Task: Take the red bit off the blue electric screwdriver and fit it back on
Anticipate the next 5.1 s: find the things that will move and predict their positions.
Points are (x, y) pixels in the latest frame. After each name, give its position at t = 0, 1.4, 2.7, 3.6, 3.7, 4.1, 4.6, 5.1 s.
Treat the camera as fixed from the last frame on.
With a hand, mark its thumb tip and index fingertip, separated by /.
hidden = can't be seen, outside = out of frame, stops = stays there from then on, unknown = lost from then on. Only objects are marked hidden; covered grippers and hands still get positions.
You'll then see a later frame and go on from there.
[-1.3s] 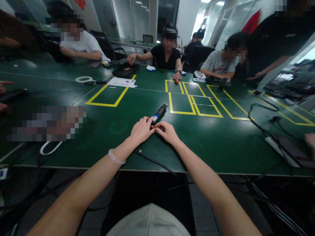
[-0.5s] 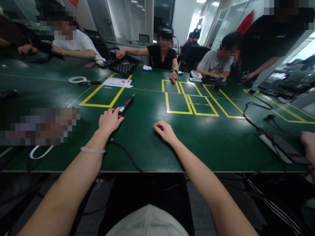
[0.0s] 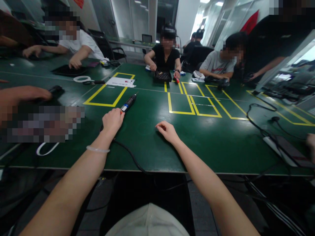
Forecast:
blue and black electric screwdriver: (127, 106) (129, 105) (156, 118) (156, 116) (152, 114) (131, 105) (126, 104) (124, 107)
small red bit: hidden (154, 125) (153, 128) (152, 126) (147, 123) (128, 115) (124, 113) (153, 126)
left hand: (124, 113)/(120, 113) (133, 113)/(129, 104) (155, 133)/(153, 121) (153, 128)/(151, 117) (150, 126)/(148, 116) (132, 116)/(126, 108) (127, 113)/(123, 111) (155, 122)/(158, 117)

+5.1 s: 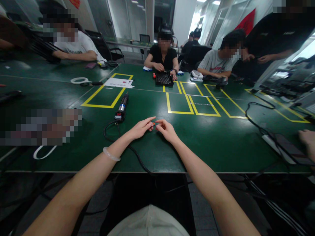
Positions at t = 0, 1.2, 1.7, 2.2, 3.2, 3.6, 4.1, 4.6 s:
blue and black electric screwdriver: (122, 108) (122, 106) (131, 108) (155, 117) (149, 113) (128, 108) (122, 107) (120, 109)
small red bit: (152, 127) (153, 128) (154, 127) (153, 128) (144, 124) (122, 117) (120, 117) (154, 127)
left hand: (153, 123)/(156, 118) (128, 118)/(120, 109) (134, 121)/(129, 112) (152, 132)/(152, 120) (147, 125)/(145, 116) (127, 118)/(122, 110) (123, 118)/(119, 115) (154, 125)/(158, 121)
right hand: (156, 127)/(155, 123) (155, 128)/(155, 127) (155, 128)/(156, 128) (154, 130)/(155, 130) (156, 128)/(154, 125) (156, 128)/(154, 126) (157, 129)/(154, 128) (155, 127)/(154, 125)

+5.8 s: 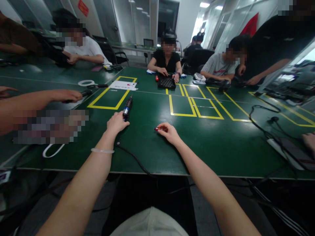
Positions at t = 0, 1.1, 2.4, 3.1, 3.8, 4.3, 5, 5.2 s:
blue and black electric screwdriver: (127, 109) (159, 119) (128, 108) (127, 109) (127, 109) (128, 109) (153, 116) (158, 119)
small red bit: (157, 129) (155, 130) (126, 116) (156, 127) (157, 128) stops
left hand: (129, 122)/(124, 114) (157, 132)/(156, 122) (129, 118)/(126, 116) (157, 123)/(159, 121) (155, 124)/(157, 123) (130, 119)/(122, 115) (152, 130)/(149, 121) (157, 133)/(154, 124)

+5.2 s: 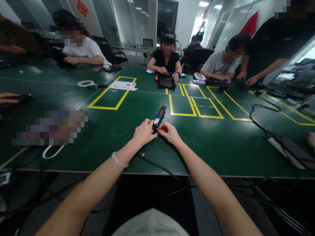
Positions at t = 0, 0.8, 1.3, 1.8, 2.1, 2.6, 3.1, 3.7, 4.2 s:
blue and black electric screwdriver: (158, 119) (159, 118) (143, 112) (124, 109) stops
small red bit: (157, 130) (155, 129) (138, 121) (122, 119) (123, 119) (137, 124) (155, 131) stops
left hand: (157, 133)/(155, 124) (158, 130)/(155, 122) (142, 122)/(138, 115) (126, 118)/(121, 112) (126, 120)/(122, 118) (150, 123)/(153, 121) (157, 129)/(159, 125) (149, 122)/(147, 121) (126, 121)/(120, 115)

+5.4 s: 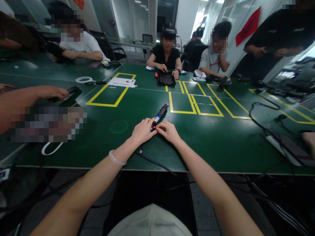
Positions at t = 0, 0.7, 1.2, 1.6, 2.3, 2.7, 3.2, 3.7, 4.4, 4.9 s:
blue and black electric screwdriver: (159, 117) (148, 112) (125, 105) (125, 106) (124, 108) (124, 108) (124, 108) (124, 106) (136, 109) (154, 116)
small red bit: (155, 128) (142, 121) (123, 115) (122, 113) (154, 130) (156, 128) stops
left hand: (157, 130)/(156, 120) (146, 123)/(143, 114) (127, 115)/(120, 108) (126, 115)/(121, 114) (155, 127)/(158, 120) (155, 128)/(157, 119) (137, 114)/(135, 107) (127, 118)/(121, 112) (139, 122)/(134, 113) (152, 130)/(151, 118)

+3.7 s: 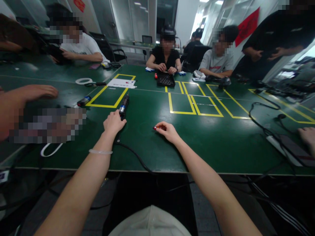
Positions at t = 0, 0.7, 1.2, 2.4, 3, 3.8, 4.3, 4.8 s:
blue and black electric screwdriver: (123, 107) (135, 109) (153, 116) (156, 117) (154, 115) (125, 106) (126, 104) (123, 108)
small red bit: (155, 128) (154, 128) (154, 128) (153, 129) (150, 125) (123, 116) (125, 112) (155, 129)
left hand: (127, 119)/(120, 113) (138, 123)/(133, 114) (151, 131)/(150, 119) (153, 132)/(153, 120) (153, 128)/(151, 118) (127, 117)/(120, 111) (128, 112)/(127, 110) (155, 129)/(158, 122)

